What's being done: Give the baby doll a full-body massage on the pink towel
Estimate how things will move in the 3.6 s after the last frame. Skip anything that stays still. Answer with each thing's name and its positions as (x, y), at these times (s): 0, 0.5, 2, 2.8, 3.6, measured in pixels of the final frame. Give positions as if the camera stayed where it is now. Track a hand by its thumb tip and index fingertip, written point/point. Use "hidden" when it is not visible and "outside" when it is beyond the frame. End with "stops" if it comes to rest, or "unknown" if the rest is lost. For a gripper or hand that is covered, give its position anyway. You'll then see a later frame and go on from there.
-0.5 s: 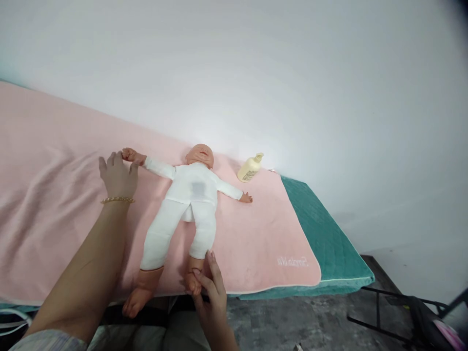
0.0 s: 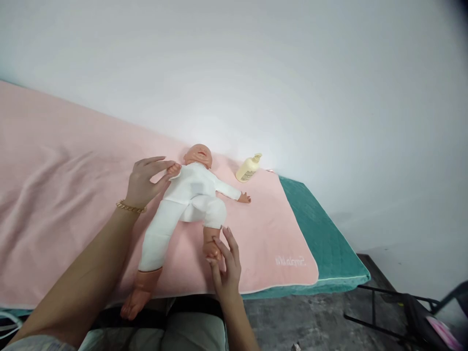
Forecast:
left hand: (171, 171)/(173, 165) (182, 183)/(189, 178) (139, 160)/(129, 153) (185, 185)/(189, 182) (129, 156)/(120, 152)
right hand: (214, 256)/(214, 239) (210, 228)/(211, 211) (197, 283)/(195, 266) (206, 226)/(206, 209) (193, 290)/(194, 272)

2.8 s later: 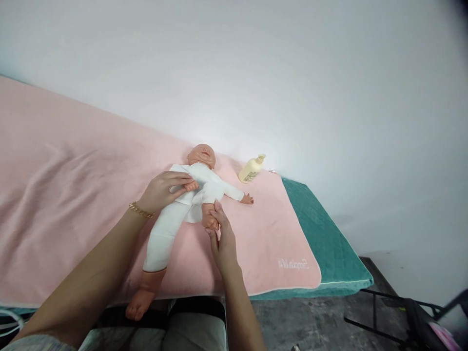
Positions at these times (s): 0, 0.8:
left hand: (189, 186)/(192, 182) (133, 156)/(124, 151)
right hand: (210, 227)/(210, 211) (196, 292)/(197, 274)

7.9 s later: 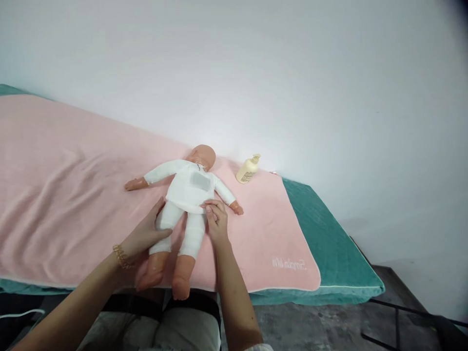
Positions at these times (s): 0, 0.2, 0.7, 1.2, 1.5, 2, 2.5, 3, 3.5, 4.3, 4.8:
right hand: (208, 207)/(199, 206) (204, 209)/(197, 207) (201, 200)/(195, 207) (205, 198)/(197, 201) (203, 196)/(194, 198) (205, 196)/(198, 194) (209, 186)/(198, 191) (205, 170)/(197, 180) (203, 174)/(197, 176) (199, 175)/(195, 177) (197, 177)/(194, 173)

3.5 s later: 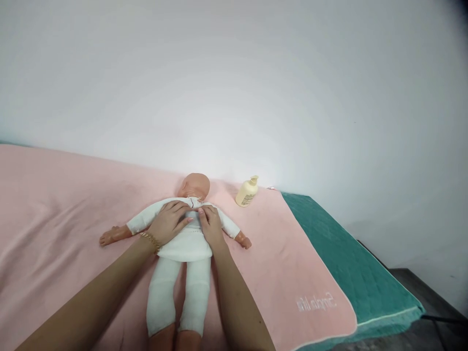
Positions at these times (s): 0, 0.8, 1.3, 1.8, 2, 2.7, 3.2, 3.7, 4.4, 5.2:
left hand: (192, 218)/(193, 211) (194, 217)/(192, 210) (194, 217)/(192, 207) (186, 231)/(190, 228) (182, 253)/(183, 258) (183, 241)/(181, 248) (185, 238)/(183, 243) (185, 236)/(184, 237) (184, 221)/(188, 220) (183, 205)/(190, 211)
right hand: (201, 208)/(194, 211) (196, 209)/(192, 212) (194, 212)/(190, 207) (206, 221)/(196, 220) (197, 239)/(187, 250) (197, 234)/(187, 244) (200, 229)/(190, 240) (199, 228)/(191, 235) (209, 209)/(198, 214) (200, 203)/(193, 212)

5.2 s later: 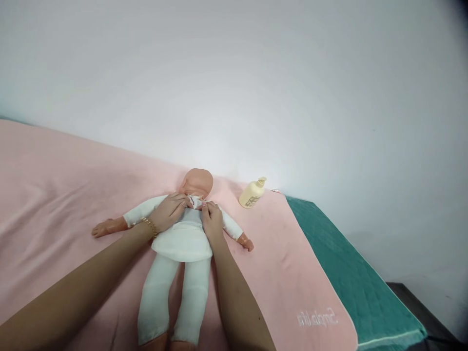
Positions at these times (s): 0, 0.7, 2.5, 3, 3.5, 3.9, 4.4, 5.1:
left hand: (186, 202)/(192, 209) (185, 202)/(192, 202) (168, 233)/(178, 240) (162, 230)/(182, 235) (166, 227)/(183, 231) (172, 226)/(184, 228) (186, 213)/(189, 211) (187, 214)/(191, 209)
right hand: (204, 202)/(195, 210) (202, 204)/(196, 204) (202, 239)/(190, 242) (204, 235)/(194, 237) (205, 232)/(196, 232) (209, 226)/(198, 230) (202, 204)/(194, 210) (197, 209)/(191, 210)

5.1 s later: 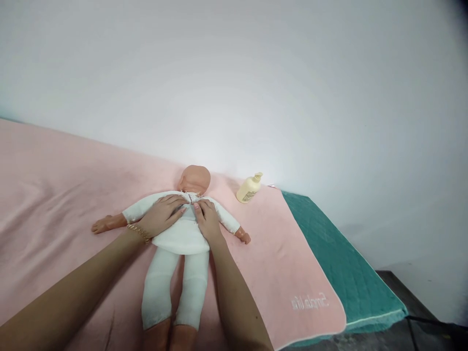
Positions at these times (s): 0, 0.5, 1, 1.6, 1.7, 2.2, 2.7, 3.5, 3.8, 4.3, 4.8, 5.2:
left hand: (186, 209)/(190, 204) (186, 209)/(190, 202) (181, 222)/(187, 225) (178, 247)/(182, 253) (179, 246)/(182, 250) (180, 238)/(181, 242) (181, 236)/(185, 236) unknown
right hand: (196, 204)/(190, 206) (192, 206)/(189, 203) (209, 213)/(196, 215) (191, 236)/(182, 248) (193, 236)/(184, 246) (197, 230)/(186, 238) (196, 230)/(187, 236) (206, 215)/(196, 221) (201, 200)/(192, 204) (197, 205)/(191, 204) stops

